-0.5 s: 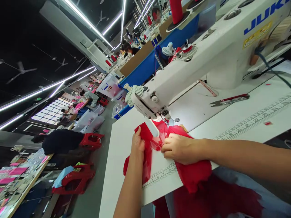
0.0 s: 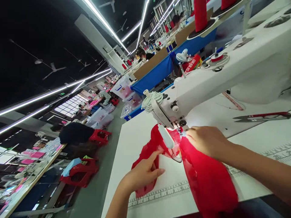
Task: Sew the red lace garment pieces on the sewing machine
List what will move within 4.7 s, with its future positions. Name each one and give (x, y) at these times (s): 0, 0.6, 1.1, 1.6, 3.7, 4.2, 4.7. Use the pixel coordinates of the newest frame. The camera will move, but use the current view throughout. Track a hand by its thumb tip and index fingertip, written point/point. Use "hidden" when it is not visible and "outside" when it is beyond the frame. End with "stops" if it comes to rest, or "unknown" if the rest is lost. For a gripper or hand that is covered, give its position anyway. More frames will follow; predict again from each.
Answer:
red sheer lace garment piece: (154, 151) (154, 121) stops
red lace garment piece: (208, 177) (207, 172) (205, 173) (200, 178) (212, 174) (212, 180) (215, 175)
left hand: (159, 164)/(157, 152) (155, 126)/(151, 124) (211, 185)/(204, 181) (176, 171)/(184, 179) (189, 174)/(188, 186) (191, 147)/(189, 160) (189, 151)/(186, 154)
right hand: (192, 137)/(195, 144) (197, 131)/(195, 135) (210, 164)/(214, 166) (210, 167)/(206, 162) (205, 145)/(203, 144) (196, 157)/(199, 151) (198, 142)/(197, 145)

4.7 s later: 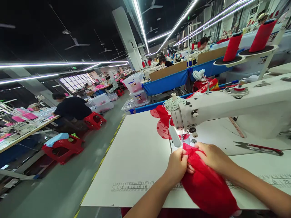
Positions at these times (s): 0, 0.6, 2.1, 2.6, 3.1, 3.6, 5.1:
red lace garment piece: (208, 181) (208, 181) (200, 165) (201, 163) (196, 164) stops
left hand: (190, 155)/(187, 157) (187, 159)/(187, 158) (182, 156)/(184, 147) (192, 160)/(186, 145) (191, 160)/(186, 144) (190, 158)/(186, 142) (184, 151)/(184, 144)

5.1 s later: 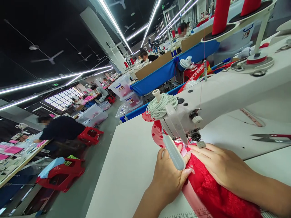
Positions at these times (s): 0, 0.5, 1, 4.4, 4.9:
left hand: (191, 169)/(189, 155) (200, 180)/(189, 156) (196, 178)/(193, 159) (217, 203)/(195, 163) (218, 203)/(195, 160)
right hand: (208, 159)/(192, 155) (205, 163)/(193, 163) (210, 162)/(194, 160) unknown

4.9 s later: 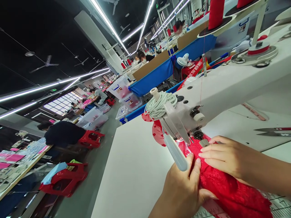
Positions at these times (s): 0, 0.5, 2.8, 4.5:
red lace garment piece: (221, 180) (220, 181) (202, 163) (198, 150)
left hand: (226, 204)/(199, 159) (225, 199)/(197, 156) (197, 169)/(195, 188) unknown

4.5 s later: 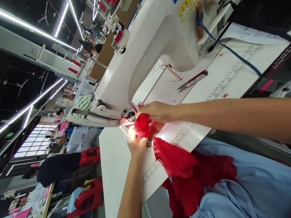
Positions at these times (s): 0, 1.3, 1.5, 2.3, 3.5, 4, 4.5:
red lace garment piece: (143, 126) (156, 132) (156, 132) (156, 132) (154, 131) (154, 131) (157, 131)
right hand: (145, 116)/(139, 121) (151, 126)/(158, 129) (155, 125)/(161, 127) (156, 124)/(161, 127) (152, 122)/(159, 124) (155, 118)/(156, 125) (156, 126)/(160, 128)

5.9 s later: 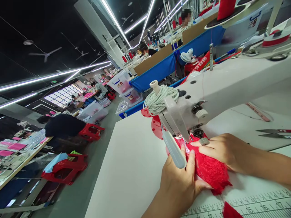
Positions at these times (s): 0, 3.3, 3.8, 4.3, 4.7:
red lace garment piece: (207, 165) (204, 141) (207, 155) (205, 158) (207, 158)
left hand: (218, 188)/(192, 152) (185, 150)/(178, 156) (188, 161)/(189, 167) (187, 161)/(193, 170) (204, 175)/(199, 165)

